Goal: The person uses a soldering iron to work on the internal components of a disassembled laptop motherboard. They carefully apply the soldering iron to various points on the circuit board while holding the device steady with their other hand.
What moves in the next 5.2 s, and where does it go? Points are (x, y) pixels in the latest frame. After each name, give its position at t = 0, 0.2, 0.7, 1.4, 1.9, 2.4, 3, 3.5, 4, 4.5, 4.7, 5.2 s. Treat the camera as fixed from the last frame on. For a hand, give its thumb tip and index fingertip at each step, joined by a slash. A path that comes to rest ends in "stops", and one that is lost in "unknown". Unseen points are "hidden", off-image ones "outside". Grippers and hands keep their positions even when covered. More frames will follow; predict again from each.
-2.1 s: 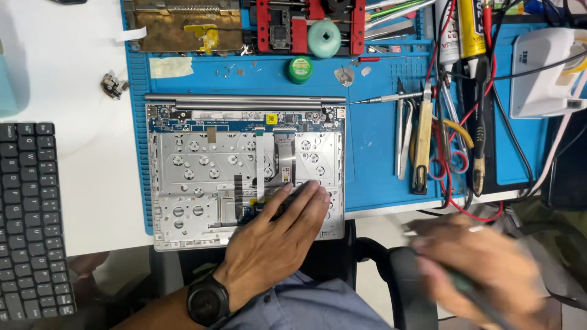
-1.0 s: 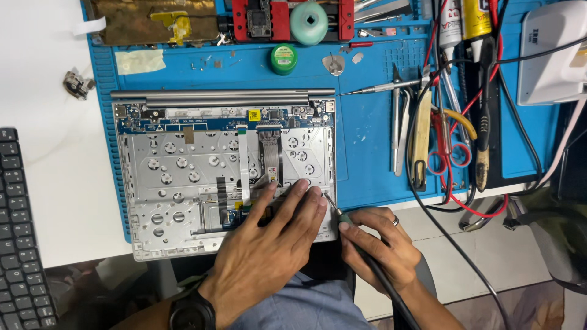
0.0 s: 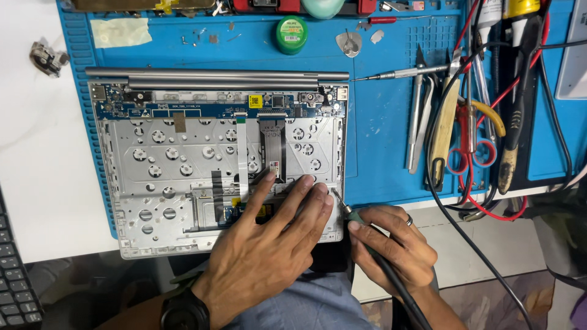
green and black soldering iron: (376, 255) (376, 256) (376, 257) (380, 256) (381, 256) (381, 255) (388, 247) (391, 246) (388, 245) (390, 245) (396, 242) (390, 246)
right hand: (351, 235)/(357, 224) (350, 236)/(357, 225) (349, 236)/(355, 224) (353, 236)/(356, 224) (354, 235)/(359, 227) (354, 233)/(359, 225) (363, 231)/(368, 222) (363, 234)/(368, 222) (362, 231)/(368, 217) (362, 232)/(367, 217) (368, 228)/(373, 212) (361, 230)/(366, 218)

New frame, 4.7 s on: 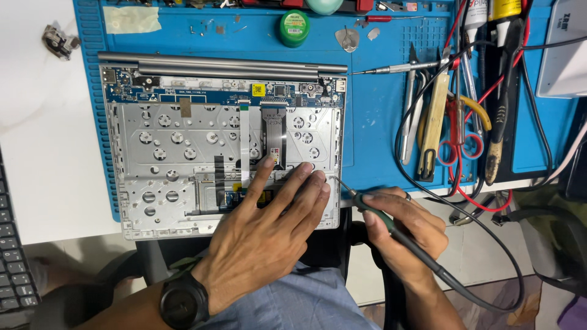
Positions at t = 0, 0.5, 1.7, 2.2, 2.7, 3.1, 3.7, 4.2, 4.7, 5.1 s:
right hand: (364, 214)/(369, 199) (357, 216)/(363, 204) (361, 216)/(364, 203) (358, 214)/(366, 199) (365, 214)/(368, 199) (360, 213)/(363, 199) (364, 214)/(367, 198) (355, 216)/(360, 205) stops

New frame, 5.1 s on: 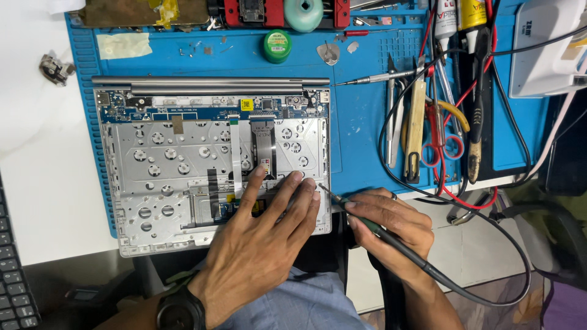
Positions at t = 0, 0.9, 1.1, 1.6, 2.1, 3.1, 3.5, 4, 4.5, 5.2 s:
green and black soldering iron: (381, 233) (380, 235) (380, 232) (380, 235) (382, 231) (408, 219) (373, 240) (356, 238) (355, 238) (360, 240)
left hand: (303, 231)/(319, 196) (300, 229)/(317, 197) (302, 228)/(317, 197) (303, 230)/(319, 197) (303, 231)/(319, 197) (305, 241)/(313, 191) (296, 248)/(292, 195) (300, 240)/(296, 187) stops
right hand: (348, 219)/(351, 209) (346, 221)/(351, 211) (348, 218)/(351, 206) (346, 219)/(347, 210) (350, 217)/(355, 203) (389, 208)/(390, 195) (343, 226)/(349, 214) (329, 223)/(333, 213) (326, 224)/(329, 215) (331, 222)/(335, 212)

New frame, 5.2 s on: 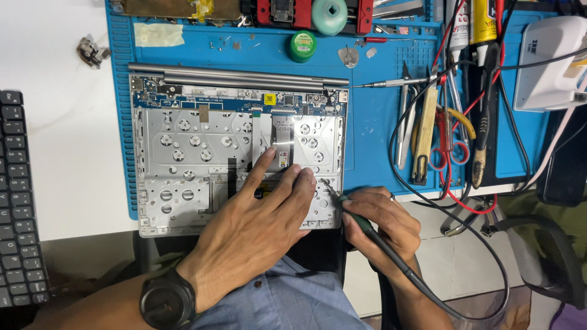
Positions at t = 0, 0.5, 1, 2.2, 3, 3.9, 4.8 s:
green and black soldering iron: (371, 234) (378, 229) (403, 217) (390, 237) (394, 236) stops
left hand: (309, 232)/(314, 177) (310, 232)/(315, 178) (310, 232)/(314, 179) (299, 225)/(324, 198) (304, 223)/(322, 197) stops
right hand: (343, 216)/(348, 206) (350, 216)/(354, 206) (380, 213)/(375, 200) (358, 225)/(362, 220) (360, 225)/(362, 220) (362, 225)/(366, 219) (364, 224)/(370, 217)

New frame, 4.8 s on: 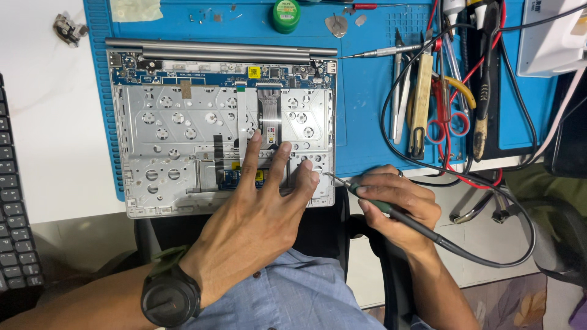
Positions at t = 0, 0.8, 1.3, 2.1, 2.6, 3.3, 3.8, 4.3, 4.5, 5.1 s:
green and black soldering iron: (390, 211) (391, 209) (388, 211) (413, 203) (369, 215) (368, 213) (371, 209) stops
right hand: (358, 201)/(363, 193) (359, 201)/(362, 194) (355, 201)/(358, 193) (390, 199)/(385, 185) (336, 203)/(339, 194) (338, 201)/(341, 198) (339, 200)/(343, 192) (344, 198)/(349, 190) (340, 198)/(344, 187) (339, 199)/(344, 190)

